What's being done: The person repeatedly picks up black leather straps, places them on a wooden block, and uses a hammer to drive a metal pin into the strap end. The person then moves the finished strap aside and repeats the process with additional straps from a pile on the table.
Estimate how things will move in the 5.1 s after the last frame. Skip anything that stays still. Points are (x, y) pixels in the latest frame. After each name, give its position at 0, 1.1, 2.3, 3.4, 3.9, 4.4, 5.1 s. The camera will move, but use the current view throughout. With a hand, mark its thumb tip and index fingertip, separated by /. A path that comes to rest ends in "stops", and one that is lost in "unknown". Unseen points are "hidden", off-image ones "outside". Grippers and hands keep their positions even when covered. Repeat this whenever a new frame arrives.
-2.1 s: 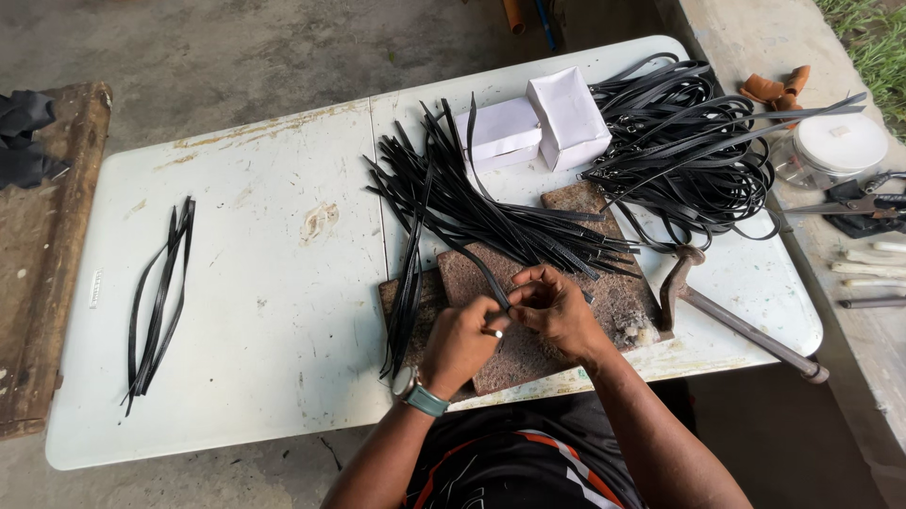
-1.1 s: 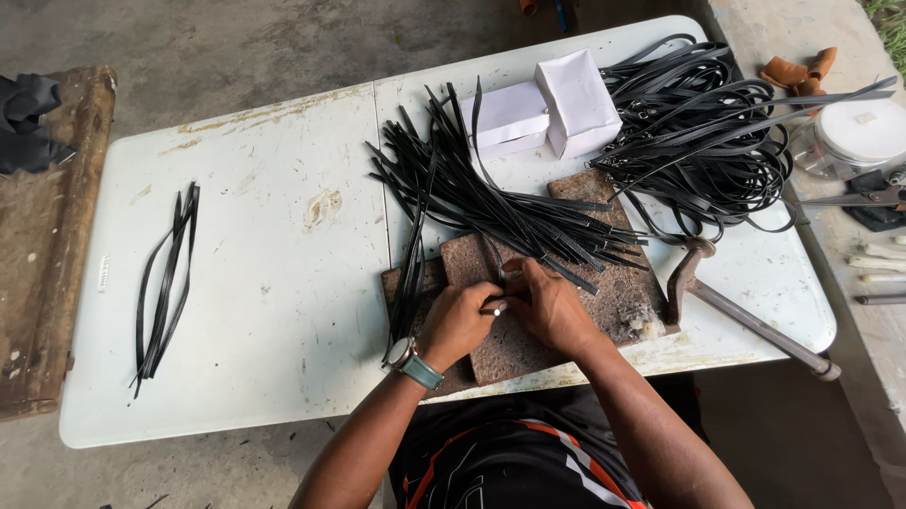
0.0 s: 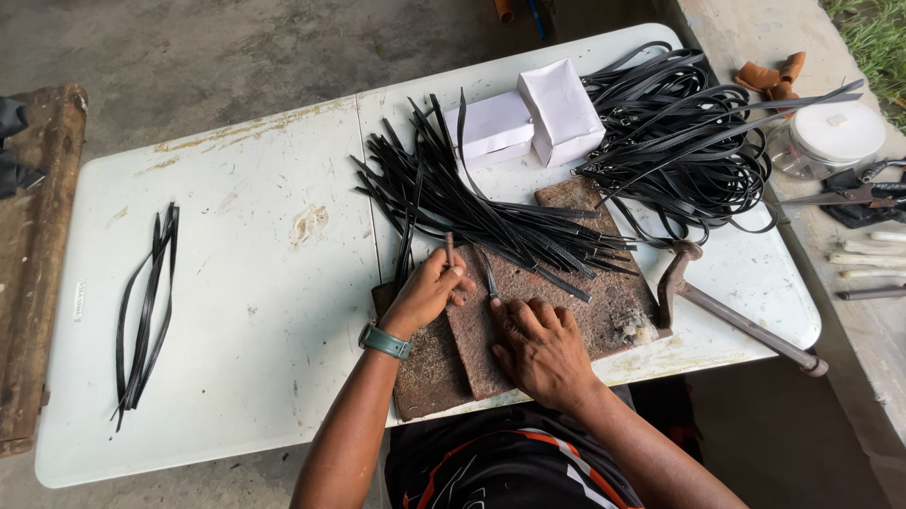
metal hammer: (728, 317) (728, 317) (716, 306) (629, 273) (730, 293) (616, 259) (711, 301)
metal punch pin: (450, 253) (474, 264) (490, 272) (483, 285) (439, 278) (487, 285) (388, 337)
black leather strap: (470, 240) (470, 239) (468, 235) (462, 241) (437, 236) (457, 235) (410, 254)
left hand: (463, 263)/(464, 267) (491, 272)/(480, 269) (503, 287)/(492, 286) (491, 289)/(489, 287) (451, 276)/(457, 271) (504, 306)/(499, 302) (401, 336)/(393, 331)
right hand: (496, 348)/(495, 300) (499, 347)/(497, 298) (702, 307)/(715, 301) (624, 273)/(620, 253) (710, 307)/(739, 292) (653, 263)/(649, 257) (701, 309)/(704, 282)

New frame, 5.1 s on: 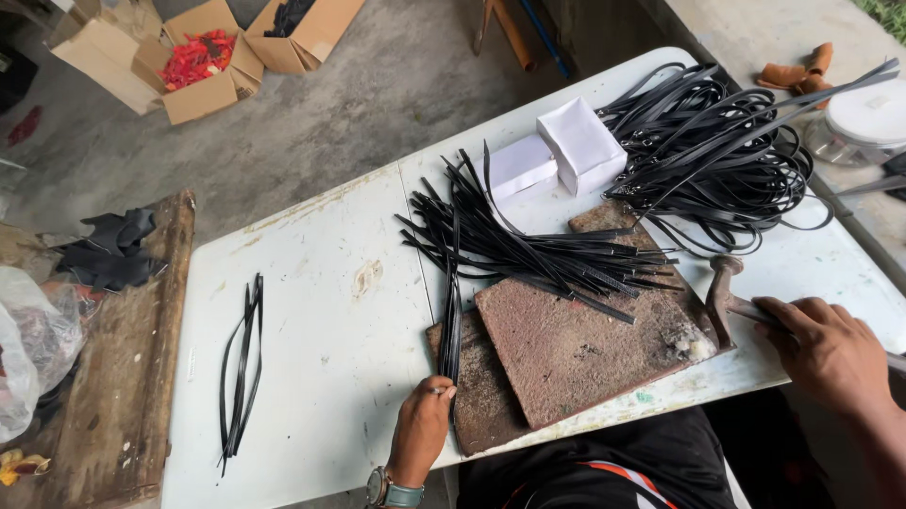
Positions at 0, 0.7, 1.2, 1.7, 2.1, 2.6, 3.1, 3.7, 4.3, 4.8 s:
metal punch pin: (440, 390) (412, 391) (477, 385) (537, 369) (528, 320) (500, 317) (515, 317) (521, 319) (525, 320) (526, 325)
black leather strap: (452, 308) (448, 348) hidden hidden hidden hidden hidden hidden hidden hidden
black leather strap: hidden (501, 262) (503, 287) (501, 288) (497, 279) (498, 285) (494, 280) (493, 285) stops
left hand: (453, 389)/(445, 384) (428, 390)/(424, 396) (512, 368)/(511, 366) (554, 352)/(547, 340) (538, 327)/(532, 347) (518, 323)/(514, 316) (532, 323)/(525, 318) (537, 327)/(525, 327) (540, 327)/(530, 327) (541, 336)/(535, 337)
right hand: (761, 328)/(758, 298) (553, 301)/(560, 296) (573, 340)/(564, 324) (562, 340)/(558, 322) (568, 377)/(556, 343) (567, 384)/(545, 347) (565, 381)/(546, 344) (573, 388)/(563, 364) (558, 389)/(541, 348) (627, 365)/(607, 334)

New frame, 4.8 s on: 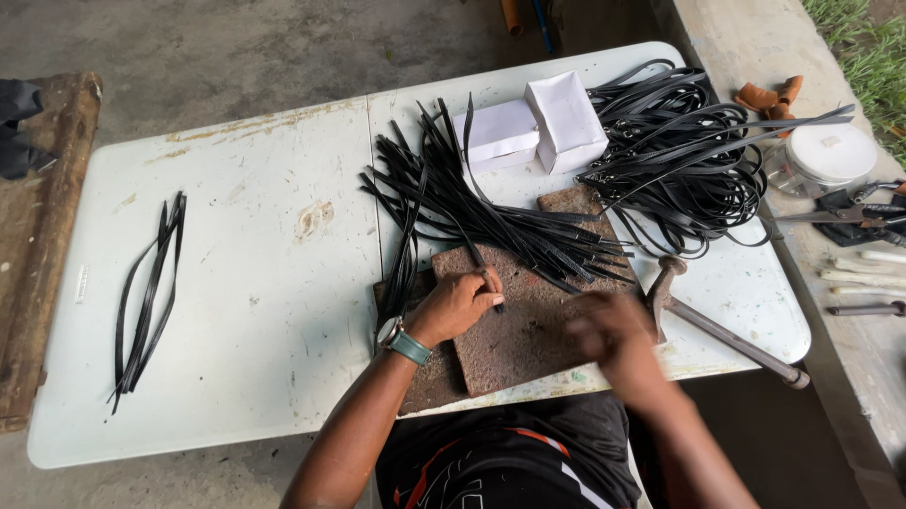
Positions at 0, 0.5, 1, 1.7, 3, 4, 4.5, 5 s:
metal hammer: (715, 327) (712, 325) (855, 227) (622, 260) (733, 325) stops
metal punch pin: (490, 281) (495, 281) (505, 290) (512, 289) (373, 333) (414, 366) (484, 350) (474, 293)
black leather strap: (464, 239) (469, 238) (467, 236) (477, 234) (378, 255) (364, 273) stops
black leather strap: hidden hidden hidden hidden hidden (489, 222) (496, 240) (495, 219)
left hand: (503, 294)/(496, 294) (505, 294)/(498, 291) (512, 300)/(503, 299) (510, 298)/(509, 292) (391, 337)/(382, 339) (451, 343)/(444, 344) (510, 338)/(498, 317) (498, 295)/(500, 303)
right hand: (580, 333)/(567, 302) (698, 340)/(712, 315) (786, 261)/(804, 274) (660, 250)/(654, 240) (533, 287)/(537, 275) (535, 289)/(538, 293) (509, 304)/(510, 297) (530, 309)/(527, 292)

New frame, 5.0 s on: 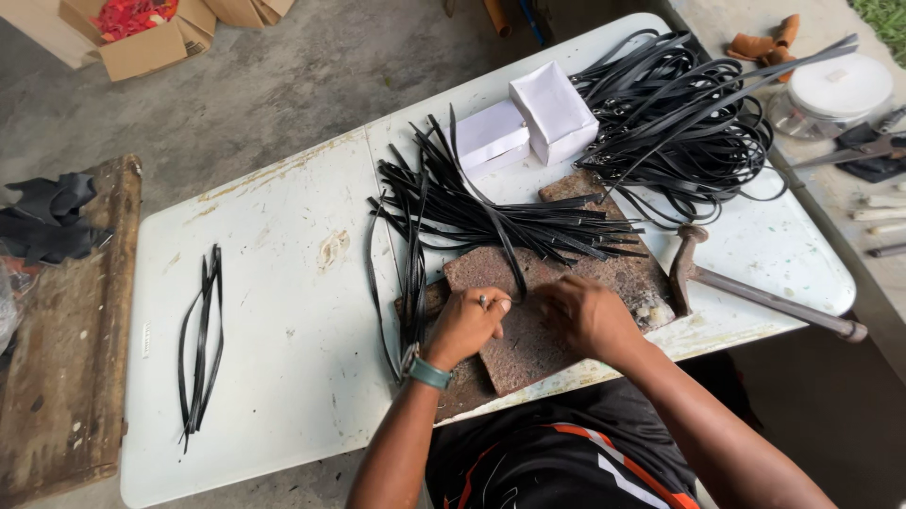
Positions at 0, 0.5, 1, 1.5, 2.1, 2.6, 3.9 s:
metal punch pin: (484, 301) (504, 306) (519, 340) (514, 299) (476, 290) (507, 290) (518, 294)
left hand: (508, 300)/(512, 308) (529, 315)/(529, 313) (532, 324)/(525, 320) (521, 303)/(516, 310) (489, 301)/(486, 298) (521, 301)/(511, 292) (528, 307)/(522, 301)
right hand: (539, 309)/(535, 293) (539, 323)/(537, 306) (541, 320)/(538, 312) (530, 362)/(523, 318) (534, 357)/(528, 321) (535, 359)/(529, 324) (722, 306)/(734, 285)

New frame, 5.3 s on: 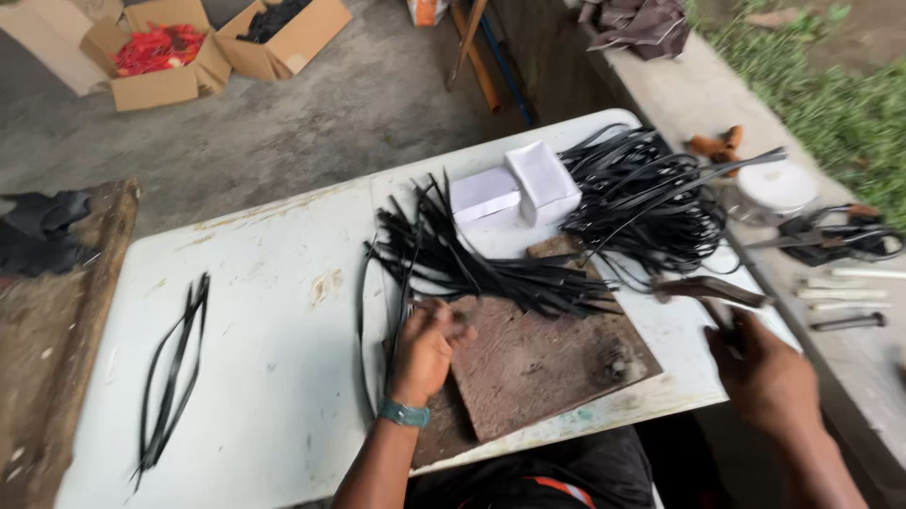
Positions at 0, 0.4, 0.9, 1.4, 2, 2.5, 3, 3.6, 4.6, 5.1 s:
metal hammer: (722, 317) (733, 340) (705, 311) (718, 352) (713, 355) (726, 351) stops
metal punch pin: (450, 320) (426, 322) (517, 345) (352, 389) (327, 384) (390, 296) (375, 309) (403, 375) (451, 348) (459, 341)
black leather strap: (460, 262) (449, 266) (477, 276) (398, 332) (398, 332) hidden hidden hidden hidden hidden
black leather strap: hidden hidden hidden hidden hidden (423, 258) (462, 254) (463, 267) stops
small bunch of black leather straps: (398, 314) (398, 314) (398, 314) (398, 314) (398, 314) (387, 285) (375, 307) (354, 345) (366, 330) (366, 330)
left hand: (461, 316)/(466, 314) (430, 321)/(436, 316) (514, 350)/(516, 340) (368, 385)/(370, 378) (351, 377)/(355, 380) (394, 287)/(397, 288) (383, 303)/(390, 309) (416, 378)/(423, 376) (482, 345)/(483, 352) (488, 345)/(486, 354)
right hand: (711, 337)/(730, 328) (718, 352)/(742, 345) (690, 324)/(684, 323) (704, 359)/(713, 338) (674, 350)/(678, 318) (448, 295)/(447, 293) (512, 300)/(505, 289) (526, 319)/(523, 307) (525, 392)/(515, 363) (517, 384)/(517, 355)

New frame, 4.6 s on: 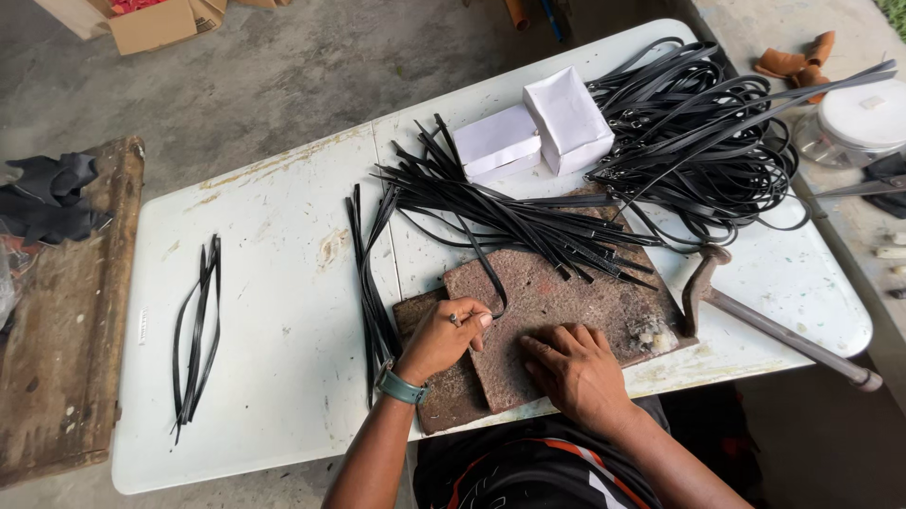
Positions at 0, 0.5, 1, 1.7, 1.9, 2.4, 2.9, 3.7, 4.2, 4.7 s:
metal punch pin: (457, 320) (466, 313) (483, 360) (490, 349) (502, 351) (489, 311) (451, 296) (485, 301) (486, 293) (488, 301)
black leather strap: (469, 238) (469, 238) (460, 239) (466, 250) (472, 255) (462, 254) (467, 259) stops
left hand: (490, 318)/(491, 323) (496, 317)/(494, 326) (498, 350)/(490, 344) (506, 336)/(499, 326) (506, 329)/(502, 330) (495, 312)/(492, 318) (463, 302)/(458, 300) (501, 312)/(490, 307) (497, 296)/(491, 298) (498, 306)/(491, 307)
right hand: (533, 368)/(524, 337) (525, 359)/(526, 329) (516, 350)/(503, 336) (512, 332)/(507, 309) (517, 338)/(511, 313) (501, 378)/(497, 329) (505, 377)/(501, 330) (511, 383)/(508, 339) (503, 380)/(501, 332) (509, 379)/(504, 331)

